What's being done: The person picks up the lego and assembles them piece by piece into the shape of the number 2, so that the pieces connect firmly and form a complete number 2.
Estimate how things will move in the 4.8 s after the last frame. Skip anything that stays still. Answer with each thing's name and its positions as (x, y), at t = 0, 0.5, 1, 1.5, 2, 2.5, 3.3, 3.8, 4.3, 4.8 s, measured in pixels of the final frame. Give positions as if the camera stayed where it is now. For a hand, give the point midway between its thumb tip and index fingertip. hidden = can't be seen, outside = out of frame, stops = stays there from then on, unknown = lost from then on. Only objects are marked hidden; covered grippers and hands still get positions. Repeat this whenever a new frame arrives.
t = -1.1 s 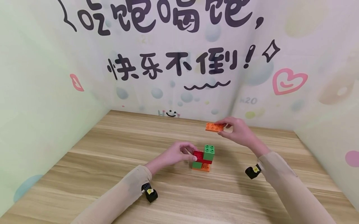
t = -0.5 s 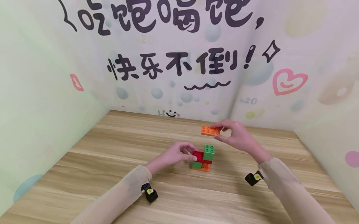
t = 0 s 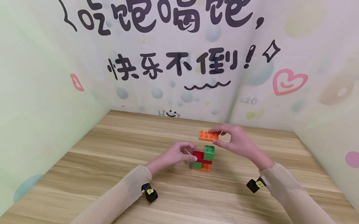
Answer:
flat orange lego plate: (209, 136) (208, 140) (207, 144) (206, 147) (205, 147) (205, 147) (205, 148) (205, 147) (205, 146) (205, 141)
right hand: (210, 137) (209, 141) (208, 145) (207, 148) (207, 148) (209, 146) (209, 148) (209, 148) (209, 146) (209, 141)

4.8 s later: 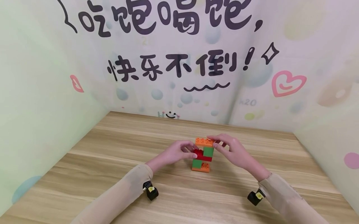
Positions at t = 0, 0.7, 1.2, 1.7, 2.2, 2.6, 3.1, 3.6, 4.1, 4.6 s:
flat orange lego plate: (205, 142) (205, 139) (205, 137) (205, 136) (204, 135) (203, 136) (202, 140) (201, 144) (201, 147) (200, 149)
green, red and orange lego stack: (203, 158) (202, 156) (203, 154) (202, 152) (202, 151) (201, 151) (200, 155) (200, 157) stops
left hand: (197, 153) (197, 151) (197, 149) (195, 152) (195, 154) (194, 155) (192, 158) (192, 162) stops
right hand: (209, 142) (208, 148) (208, 146) (207, 144) (207, 143) (206, 143) (207, 146) (206, 150) (205, 153) (204, 155)

